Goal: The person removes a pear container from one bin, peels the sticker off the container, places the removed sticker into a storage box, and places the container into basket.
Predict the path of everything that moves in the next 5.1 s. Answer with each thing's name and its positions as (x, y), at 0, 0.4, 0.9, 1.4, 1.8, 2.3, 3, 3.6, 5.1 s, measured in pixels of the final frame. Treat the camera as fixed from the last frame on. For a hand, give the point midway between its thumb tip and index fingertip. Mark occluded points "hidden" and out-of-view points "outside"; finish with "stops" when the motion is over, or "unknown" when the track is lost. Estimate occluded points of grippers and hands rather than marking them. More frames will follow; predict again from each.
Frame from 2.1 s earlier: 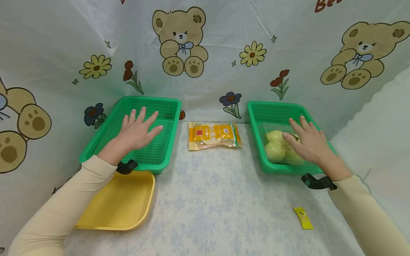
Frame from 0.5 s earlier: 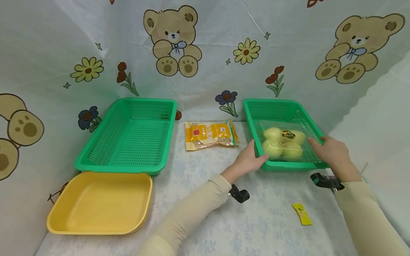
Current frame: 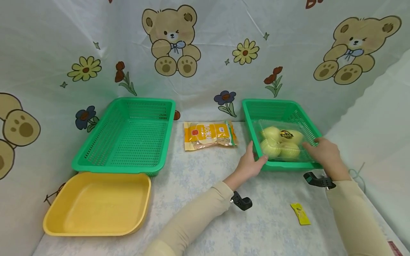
clear plastic pear container: (283, 141) (280, 139) (281, 138) (280, 137) (279, 136) (279, 135) (279, 133) (280, 132) (286, 127)
round black and gold sticker: (286, 134) (285, 132) (285, 131) (284, 131) (282, 128) (282, 128) (281, 125) (281, 123) (289, 118)
right hand: (315, 141) (312, 139) (312, 145) (315, 139) (318, 137) (312, 147) (317, 135) (320, 130) (325, 130)

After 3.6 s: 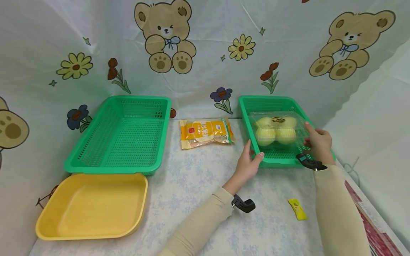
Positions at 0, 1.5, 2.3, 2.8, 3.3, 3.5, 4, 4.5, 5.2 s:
clear plastic pear container: (277, 129) (283, 123) (274, 113) (252, 113) (228, 127) (218, 133) (204, 142) (205, 150) (205, 162)
round black and gold sticker: (278, 119) (286, 115) (276, 104) (250, 106) (220, 124) (211, 127) (201, 133) (205, 143) (204, 154)
left hand: (259, 145) (259, 146) (254, 133) (234, 134) (210, 154) (203, 156) (183, 163) (178, 159) (175, 165)

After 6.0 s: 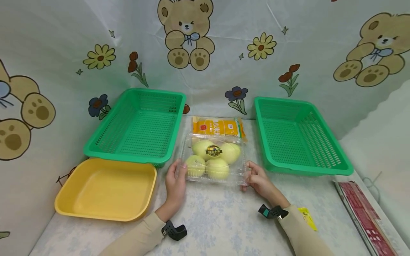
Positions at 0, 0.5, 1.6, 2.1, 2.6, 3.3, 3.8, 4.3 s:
left hand: (184, 162) (184, 163) (204, 165) (215, 144) (214, 143) (219, 144) stops

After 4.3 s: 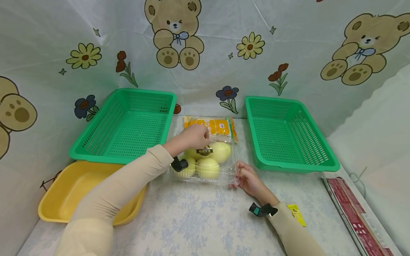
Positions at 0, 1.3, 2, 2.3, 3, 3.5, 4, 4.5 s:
round black and gold sticker: (204, 150) (134, 155) (88, 191) (90, 198) (93, 199) (97, 199) stops
left hand: (208, 143) (135, 146) (88, 182) (90, 188) (92, 190) (95, 187) (101, 184) (124, 173)

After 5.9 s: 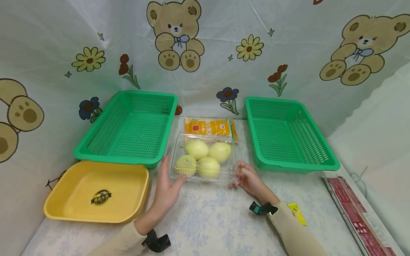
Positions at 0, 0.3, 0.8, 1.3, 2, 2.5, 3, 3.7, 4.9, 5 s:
clear plastic pear container: (204, 158) (204, 158) (205, 158) (205, 158) (208, 151) (209, 142) (163, 109) (128, 120) (133, 129) (133, 130)
left hand: (178, 164) (174, 164) (176, 163) (176, 162) (184, 149) (177, 134) (128, 108) (98, 118) (83, 123) (81, 127)

